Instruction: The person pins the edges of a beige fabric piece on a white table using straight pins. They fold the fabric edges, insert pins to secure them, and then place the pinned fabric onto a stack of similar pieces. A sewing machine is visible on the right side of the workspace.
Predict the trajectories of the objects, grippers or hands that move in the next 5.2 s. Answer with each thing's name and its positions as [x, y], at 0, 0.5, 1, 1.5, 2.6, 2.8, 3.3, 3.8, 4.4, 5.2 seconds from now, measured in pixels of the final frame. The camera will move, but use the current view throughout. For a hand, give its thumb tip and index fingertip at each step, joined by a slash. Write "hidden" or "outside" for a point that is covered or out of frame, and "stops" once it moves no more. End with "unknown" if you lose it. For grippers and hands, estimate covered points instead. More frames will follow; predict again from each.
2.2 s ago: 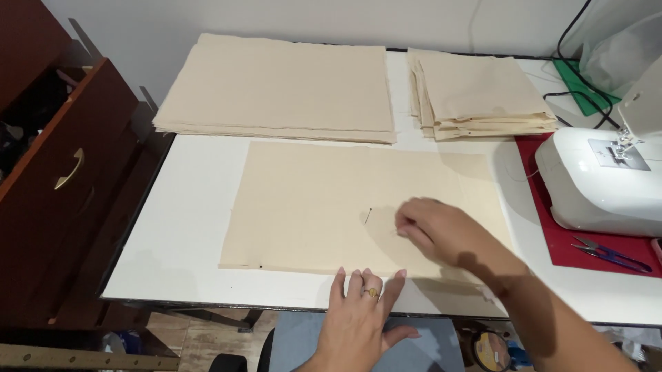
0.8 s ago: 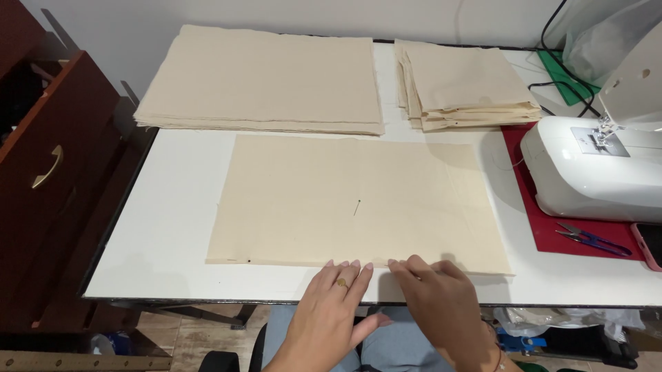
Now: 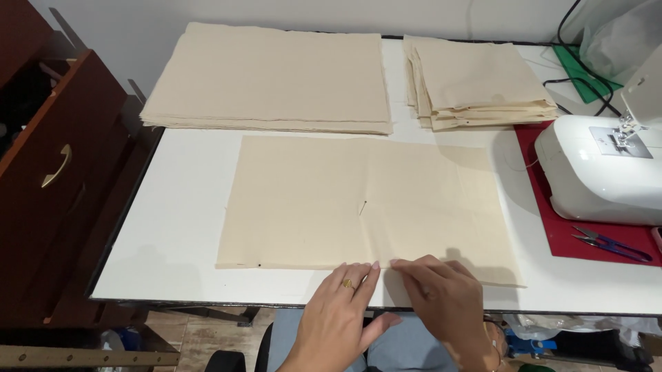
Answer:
beige fabric piece: [365, 206] [369, 205] [357, 205] [322, 205] [323, 201] [323, 201] [325, 201] [325, 202] [329, 200] [331, 201]
red-headed straight pin: hidden [390, 268] [371, 269] [340, 267] stops
left hand: [401, 317]/[377, 265] [401, 319]/[379, 267] [382, 307]/[357, 276] [357, 312]/[345, 280] [397, 321]/[383, 271] [403, 327]/[383, 272] [415, 329]/[403, 272] [429, 332]/[418, 274] [449, 339]/[436, 275] [466, 340]/[454, 277]
right hand: [403, 269]/[397, 265] [400, 273]/[396, 259] [398, 290]/[385, 274] [380, 281]/[379, 281] [402, 270]/[407, 274] [410, 277]/[414, 280] [426, 277]/[432, 282] [437, 281]/[445, 280] [458, 285]/[470, 282] [476, 279]/[475, 281]

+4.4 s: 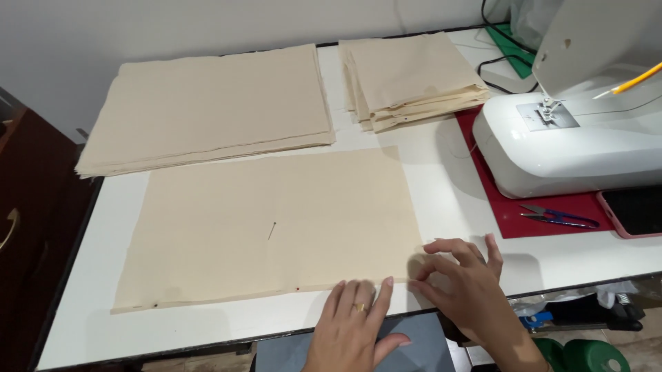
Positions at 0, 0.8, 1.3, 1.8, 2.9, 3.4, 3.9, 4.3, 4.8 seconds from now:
beige fabric piece: [274, 222] [275, 223] [274, 225] [273, 224] [264, 231] [268, 227] stops
dark-headed straight pin: [272, 230] [272, 230] [272, 230] [272, 230] [337, 211] [429, 276] [415, 277] [415, 276] [409, 279]
left hand: [412, 342]/[389, 280] [429, 340]/[406, 278] [439, 345]/[414, 277] [444, 341]/[420, 275] [438, 330]/[420, 279] [445, 329]/[419, 274] [424, 327]/[404, 289] [424, 327]/[404, 292] [421, 329]/[398, 302]
right hand: [416, 285]/[426, 279] [431, 276]/[431, 277] [428, 279]/[434, 277] [436, 268]/[435, 256] [343, 218]/[338, 218] [443, 281]/[436, 275] [438, 284]/[426, 275] [439, 285]/[425, 276] [433, 278]/[416, 274]

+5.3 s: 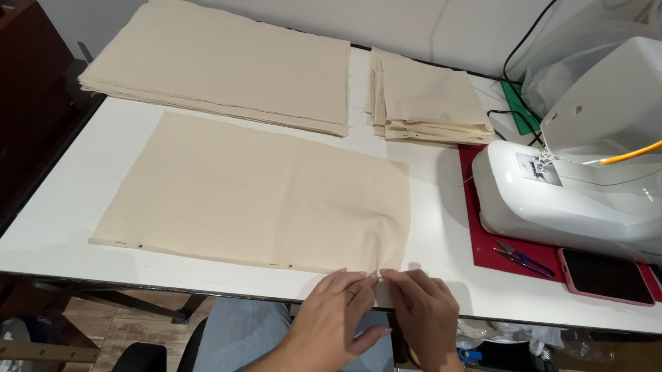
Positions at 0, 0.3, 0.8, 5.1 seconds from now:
beige fabric piece: [269, 198] [270, 199] [275, 196] [427, 99]
beige fabric piece: [233, 64] [233, 64] [233, 64] [220, 51]
right hand: [395, 278]/[386, 274] [398, 281]/[389, 264] [407, 302]/[399, 280] [324, 70]/[313, 75]

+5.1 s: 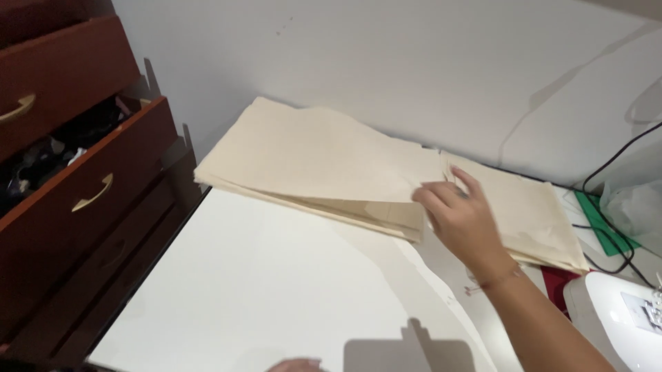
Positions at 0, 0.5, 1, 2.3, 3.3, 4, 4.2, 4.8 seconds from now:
beige fabric piece: [321, 160] [409, 300] [412, 313] [403, 321] [403, 323] [401, 329] [402, 330] [407, 329]
right hand: [426, 195]/[415, 200] outside outside [265, 370]/[277, 359] [266, 358]/[282, 364] [265, 360]/[279, 366] [283, 366]/[293, 367] [288, 368]/[293, 370]

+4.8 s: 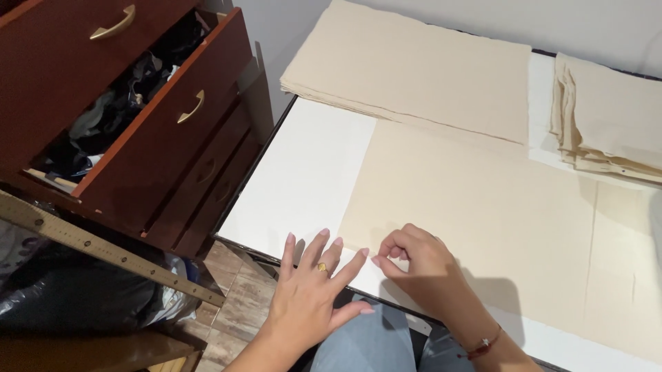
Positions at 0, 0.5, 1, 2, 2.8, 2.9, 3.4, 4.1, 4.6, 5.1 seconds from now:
beige fabric piece: [512, 234] [515, 228] [517, 217] [520, 222] [514, 222] [515, 223] [513, 221] [484, 215] stops
left hand: [375, 309]/[364, 252] [385, 297]/[375, 252] [403, 313]/[388, 252] [439, 337]/[429, 265] [459, 340]/[459, 277] [462, 342]/[461, 278] [469, 347]/[476, 285] [451, 342]/[436, 270] [465, 343]/[455, 279] [470, 343]/[471, 284]
right hand: [379, 261]/[384, 263] [398, 262]/[405, 265] [426, 269]/[431, 270] [457, 282]/[464, 285] [464, 284]/[483, 287] [473, 291]/[486, 291] [487, 293]/[503, 302] [464, 283]/[467, 287] [478, 296]/[481, 297] [479, 292]/[487, 293]

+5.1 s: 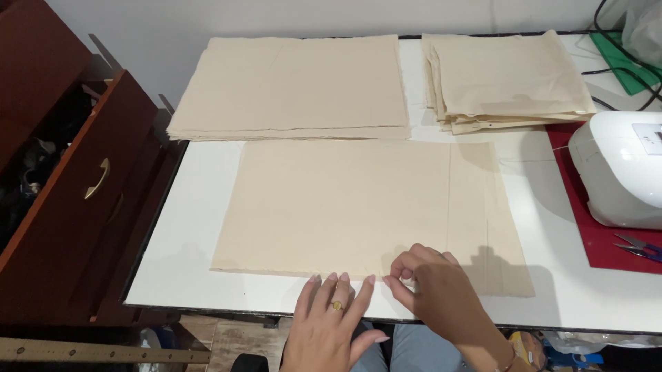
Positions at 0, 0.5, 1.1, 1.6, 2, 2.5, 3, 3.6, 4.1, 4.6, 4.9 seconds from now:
left hand: [388, 335]/[371, 279] [401, 336]/[384, 280] [424, 345]/[403, 282] [440, 349]/[417, 283] [444, 342]/[418, 283] [455, 345]/[435, 283] [477, 358]/[452, 286] [499, 357]/[469, 286] [516, 367]/[491, 286] [524, 366]/[495, 285] [532, 359]/[508, 287]
right hand: [391, 281]/[398, 280] [402, 284]/[410, 285] [417, 283]/[427, 283] [433, 281]/[441, 285] [452, 283]/[455, 287] [464, 289]/[467, 287] [480, 289]/[484, 290] [489, 292]/[501, 289] [508, 286]/[521, 290] [528, 285]/[528, 290] [523, 286]/[536, 291]

